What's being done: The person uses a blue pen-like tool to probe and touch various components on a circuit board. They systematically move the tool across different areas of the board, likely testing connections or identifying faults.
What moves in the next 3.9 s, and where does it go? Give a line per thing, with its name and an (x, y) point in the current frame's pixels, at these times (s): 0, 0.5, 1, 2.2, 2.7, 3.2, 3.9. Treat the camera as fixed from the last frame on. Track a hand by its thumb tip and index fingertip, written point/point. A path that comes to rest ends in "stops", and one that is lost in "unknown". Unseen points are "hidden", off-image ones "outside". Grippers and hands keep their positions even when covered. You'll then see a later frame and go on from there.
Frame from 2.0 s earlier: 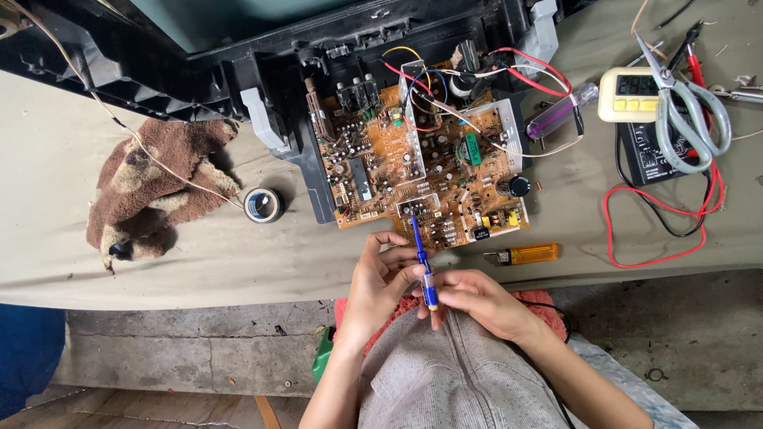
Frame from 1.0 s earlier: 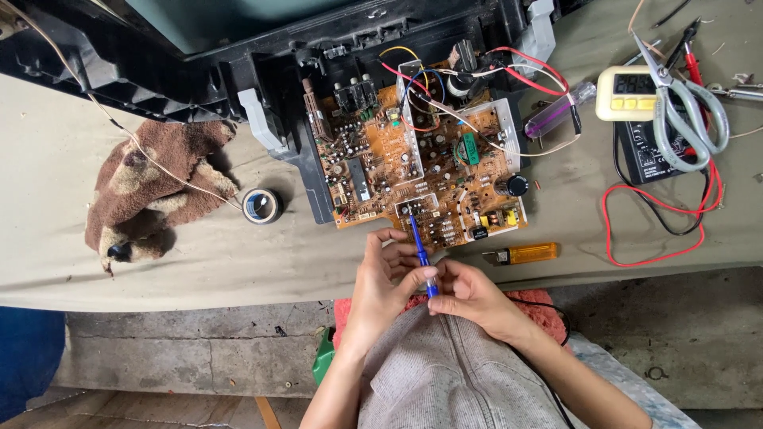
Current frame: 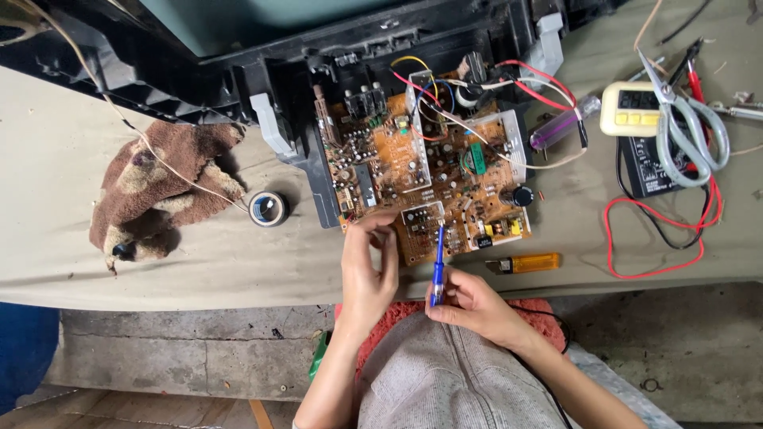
blue pen-like tester screwdriver: (439, 266) (433, 260) (429, 256) (415, 260) (415, 261) (421, 262) (424, 259)
left hand: (387, 239)/(391, 222) (382, 227)/(392, 193) (387, 230)/(387, 189) (389, 234)/(386, 193) (390, 234)/(388, 194) (392, 233)/(390, 192) (400, 228)/(401, 190)
right hand: (427, 318)/(425, 299) (418, 302)/(416, 294) (415, 297)/(413, 288) (412, 298)/(408, 298) (417, 298)/(407, 299) (416, 308)/(419, 293) (421, 303)/(424, 287)

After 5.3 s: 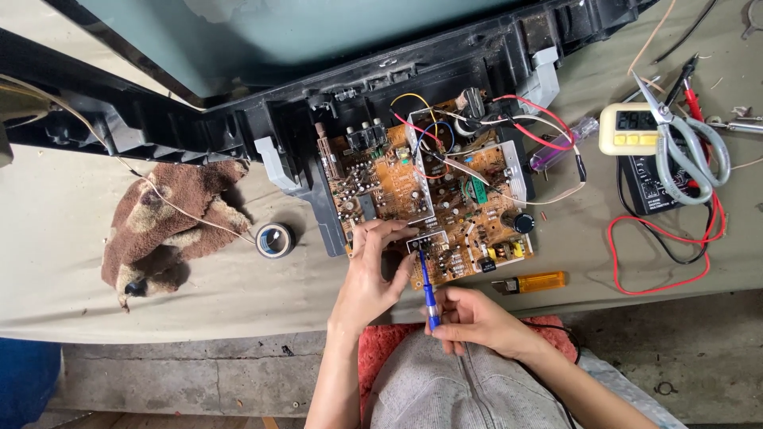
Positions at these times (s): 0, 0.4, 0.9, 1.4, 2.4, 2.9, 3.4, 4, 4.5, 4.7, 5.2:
right hand: (433, 335)/(419, 313) (429, 336)/(433, 316) (431, 329)/(435, 317) (428, 329)/(420, 319) (429, 326)/(431, 302) (428, 322)/(417, 318) (432, 327)/(422, 327) (430, 318)/(418, 316) (431, 318)/(417, 315) (433, 319)/(419, 314) (438, 317)/(421, 316)

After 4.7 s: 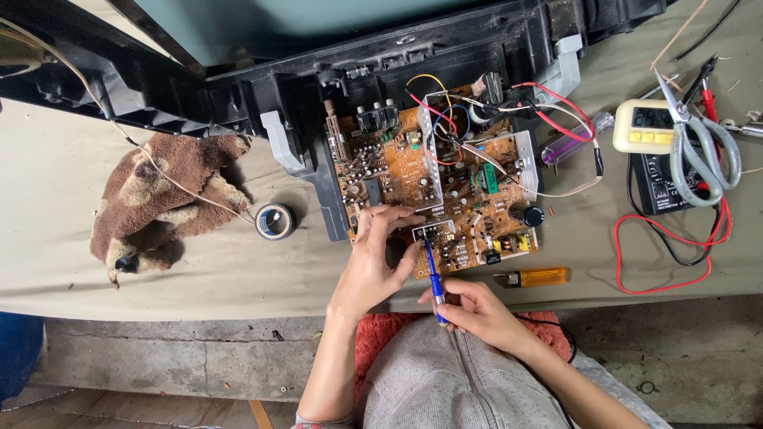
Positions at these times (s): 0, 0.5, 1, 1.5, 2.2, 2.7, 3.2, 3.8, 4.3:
blue pen-like tester screwdriver: (434, 279) (440, 278) (437, 279) (438, 279) (439, 279) (440, 278) (441, 279) (446, 279) (459, 278)
right hand: (436, 308)/(422, 303) (443, 306)/(424, 305) (439, 307)/(423, 306) (439, 306)/(423, 306) (442, 307)/(425, 305) (445, 307)/(425, 305) (444, 306)/(424, 304) (456, 305)/(431, 308) (481, 300)/(444, 297)

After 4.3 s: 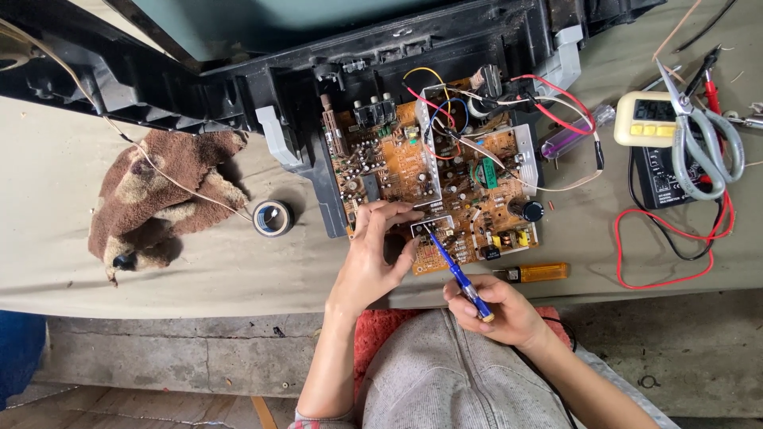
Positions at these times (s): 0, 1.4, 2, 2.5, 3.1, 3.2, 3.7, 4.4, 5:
blue pen-like tester screwdriver: (458, 274) (443, 277) (434, 275) (436, 273) (438, 274) (437, 274) (438, 276) (432, 272) (431, 271)
right hand: (480, 296)/(442, 294) (432, 304)/(424, 292) (432, 300)/(420, 292) (433, 297)/(418, 288) (434, 298)/(420, 289) (431, 301)/(425, 292) (444, 304)/(428, 299) (434, 303)/(419, 292) (434, 306)/(418, 290)

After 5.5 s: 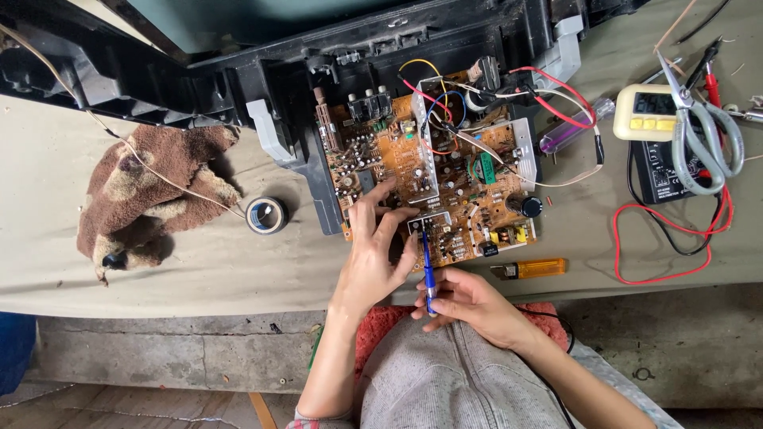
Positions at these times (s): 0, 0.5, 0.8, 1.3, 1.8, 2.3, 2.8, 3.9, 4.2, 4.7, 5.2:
blue pen-like tester screwdriver: (428, 269) (441, 281) (508, 278) (456, 250) (461, 246) (469, 243) (464, 240) (472, 238) (471, 237) (471, 233) (423, 281)
left hand: (411, 238)/(414, 219) (415, 233)/(414, 215) (409, 229)/(403, 210) (403, 230)/(399, 217) (403, 233)/(389, 211) (396, 232)/(390, 213) (399, 228)/(391, 211) (402, 220)/(394, 211) (400, 221)/(391, 211) (400, 232)/(393, 214) (399, 246)/(401, 224)
right hand: (431, 307)/(416, 291) (434, 308)/(426, 298) (466, 289)/(464, 291) (438, 223)/(436, 220) (441, 229)/(439, 208) (444, 230)/(436, 208) (444, 229)/(437, 213) (447, 230)/(442, 211) (446, 230)/(441, 211) (459, 243)/(455, 212) (432, 301)/(420, 299)

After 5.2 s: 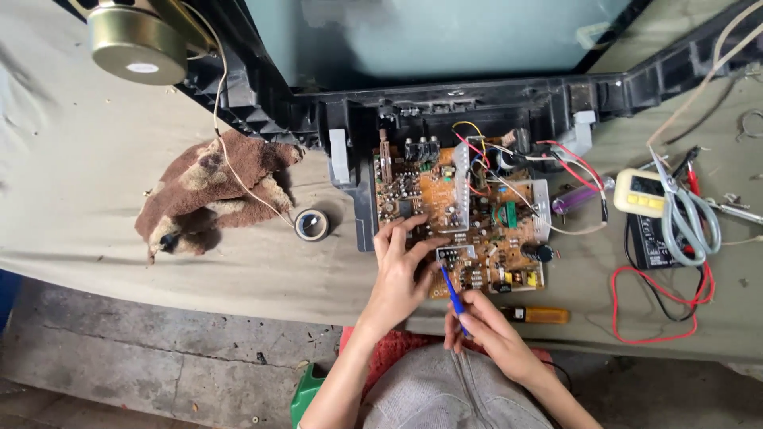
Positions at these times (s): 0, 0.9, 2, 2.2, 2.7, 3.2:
blue pen-like tester screwdriver: (454, 298) (458, 309) (458, 312) (459, 319) stops
left hand: (439, 261)/(445, 241) (447, 274)/(451, 253) (451, 285)/(452, 264) (450, 287)/(452, 266) (457, 303)/(456, 275) (469, 317)/(457, 284)
right hand: (462, 316)/(449, 316) (460, 331)/(445, 318) (464, 333)/(450, 316) (464, 336)/(445, 325) (457, 337)/(464, 332) (462, 330)/(466, 323)

